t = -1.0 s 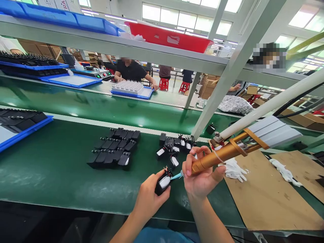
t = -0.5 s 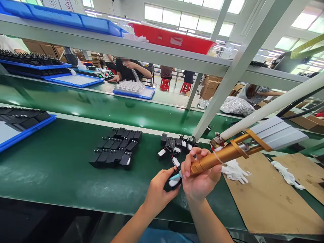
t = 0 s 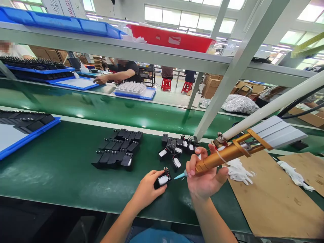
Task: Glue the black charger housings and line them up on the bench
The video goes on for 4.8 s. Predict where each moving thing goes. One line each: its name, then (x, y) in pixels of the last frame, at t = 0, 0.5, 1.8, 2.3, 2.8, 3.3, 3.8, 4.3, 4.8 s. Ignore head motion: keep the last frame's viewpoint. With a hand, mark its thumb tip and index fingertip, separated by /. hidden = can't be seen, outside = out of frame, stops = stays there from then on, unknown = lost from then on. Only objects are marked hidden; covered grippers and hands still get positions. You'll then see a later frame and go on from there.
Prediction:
gold glue dispenser with blue nozzle: (227, 155) (232, 154) (234, 156) (232, 154) (231, 152) (231, 153) (231, 152) (228, 154) (226, 155)
black charger housing: (162, 180) (162, 175) (161, 176) (161, 180) (156, 183) (89, 180) (91, 158) stops
black charger housing: (216, 131) (216, 131) (216, 131) (216, 131) (216, 131) (216, 131) (216, 131) (159, 115) (164, 131)
left hand: (164, 185)/(167, 172) (162, 177)/(170, 169) (165, 178)/(167, 164) (162, 174)/(162, 163) (152, 170)/(160, 164) (92, 173)/(84, 165) (89, 145)/(85, 143) (155, 118)/(153, 115) (158, 140)/(162, 133)
right hand: (229, 167)/(210, 146) (232, 165)/(214, 151) (233, 167)/(216, 152) (231, 163)/(217, 150) (231, 161)/(218, 148) (232, 161)/(219, 145) (229, 160)/(215, 147) (229, 162)/(210, 150) (228, 161)/(216, 149)

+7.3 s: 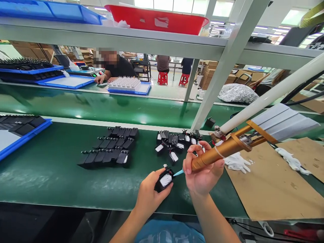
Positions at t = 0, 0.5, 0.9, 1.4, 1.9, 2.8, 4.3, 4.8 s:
black charger housing: (164, 180) (164, 181) (169, 178) (169, 179) (161, 174) (161, 178) (147, 180) (79, 173)
left hand: (169, 183)/(167, 170) (169, 184)/(167, 171) (174, 182)/(172, 169) (172, 183)/(172, 169) (163, 173)/(166, 164) (162, 179)/(166, 175) (143, 170)/(148, 164) (87, 171)/(67, 161)
right hand: (224, 159)/(201, 144) (224, 160)/(201, 143) (219, 158)/(197, 143) (224, 162)/(201, 142) (224, 153)/(208, 138) (226, 153)/(211, 140) (228, 154)/(212, 138) (230, 153)/(212, 139)

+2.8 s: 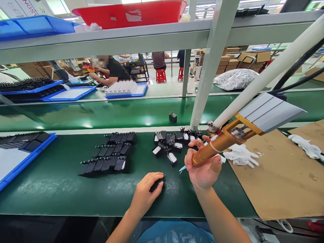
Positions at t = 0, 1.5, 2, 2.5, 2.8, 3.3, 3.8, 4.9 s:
gold glue dispenser with blue nozzle: (220, 143) (220, 143) (220, 146) (221, 144) (223, 143) (219, 144) (220, 144) (214, 152)
black charger housing: (156, 184) (143, 186) (80, 184) stops
black charger housing: (173, 117) (173, 117) (173, 117) (134, 115) (135, 110) (154, 184) (159, 184) (161, 184)
left hand: (160, 182)/(164, 178) (139, 176)/(146, 168) (88, 181)/(69, 173) (143, 120)/(138, 112) (141, 114)/(138, 112) (154, 197)/(162, 174) (163, 183)/(168, 173) (167, 188)/(163, 176)
right hand: (219, 154)/(203, 139) (222, 154)/(205, 137) (225, 153)/(206, 137) (224, 153)/(206, 137) (223, 151)/(205, 138) (221, 152)/(205, 137) (220, 153)/(205, 137) (214, 164)/(191, 144)

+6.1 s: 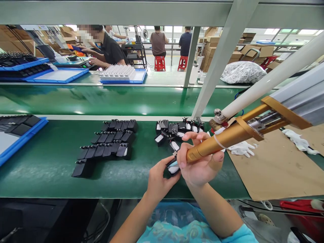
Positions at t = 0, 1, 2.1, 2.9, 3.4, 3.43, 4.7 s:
gold glue dispenser with blue nozzle: (226, 138) (227, 134) (230, 134) (229, 133) stops
black charger housing: (172, 167) (163, 167) hidden (159, 164) (120, 171) (117, 170) (84, 171)
black charger housing: (160, 139) (160, 139) (160, 139) (160, 139) (160, 139) (160, 139) (157, 164)
left hand: (178, 170)/(175, 159) (165, 167)/(172, 156) (167, 168)/(172, 163) (155, 152)/(160, 151) (125, 167)/(120, 159) (120, 167)/(115, 159) (164, 172)/(160, 152)
right hand: (223, 150)/(198, 140) (230, 143)/(208, 128) (230, 142)/(209, 128) (228, 141)/(212, 128) stops

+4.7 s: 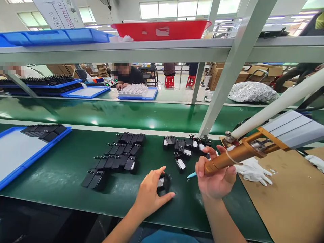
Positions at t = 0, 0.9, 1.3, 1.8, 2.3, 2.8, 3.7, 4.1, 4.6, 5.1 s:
gold glue dispenser with blue nozzle: (234, 156) (232, 160) (229, 157) (229, 156) (229, 157) (228, 156) (225, 158) (226, 159) (231, 154) (236, 155)
black charger housing: (163, 182) (171, 185) (172, 188) (171, 186) (170, 186) (170, 186) (177, 185) (178, 185) (169, 184) (171, 181)
left hand: (170, 192)/(166, 169) (177, 189)/(174, 177) (177, 191)/(174, 181) (175, 189)/(172, 179) (174, 188)/(170, 179) (174, 189)/(171, 178) (182, 188)/(179, 176) (183, 188)/(179, 175) (173, 189)/(173, 175) (171, 182)/(181, 178)
right hand: (234, 165)/(217, 147) (230, 170)/(210, 150) (230, 168)/(209, 151) (227, 165)/(205, 150) (227, 168)/(204, 149) (225, 167)/(204, 160) (223, 169)/(201, 150) (223, 170)/(202, 155) (231, 165)/(208, 147) (235, 164)/(214, 148)

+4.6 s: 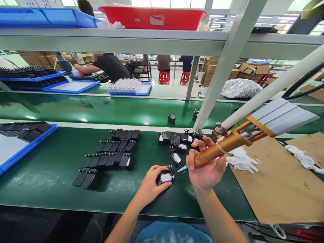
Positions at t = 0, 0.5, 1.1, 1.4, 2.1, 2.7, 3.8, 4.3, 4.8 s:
gold glue dispenser with blue nozzle: (225, 145) (229, 146) (229, 146) (228, 146) (228, 146) (228, 146) (225, 152) (226, 151) (227, 150)
black charger housing: (165, 178) (167, 175) (168, 176) (168, 176) (168, 177) (151, 176) hidden hidden hidden
black charger housing: (171, 119) (171, 119) (171, 119) (171, 119) (171, 119) (171, 119) (120, 114) (138, 113) (140, 110)
black charger housing: (195, 116) (195, 116) (195, 116) (195, 116) (195, 116) (195, 116) (195, 116) (145, 106) (148, 104)
left hand: (169, 182)/(169, 169) (167, 176)/(176, 171) (172, 175)/(175, 169) (171, 174)/(174, 174) (172, 181)/(176, 170) (145, 162)/(156, 161) (124, 113)/(121, 109) (140, 114)/(139, 112) (145, 114)/(144, 111)
right hand: (225, 155)/(204, 139) (228, 155)/(208, 141) (228, 155)/(209, 140) (228, 155)/(210, 140) (228, 153)/(210, 140) (230, 154)/(210, 139) (231, 156)/(211, 140) unknown

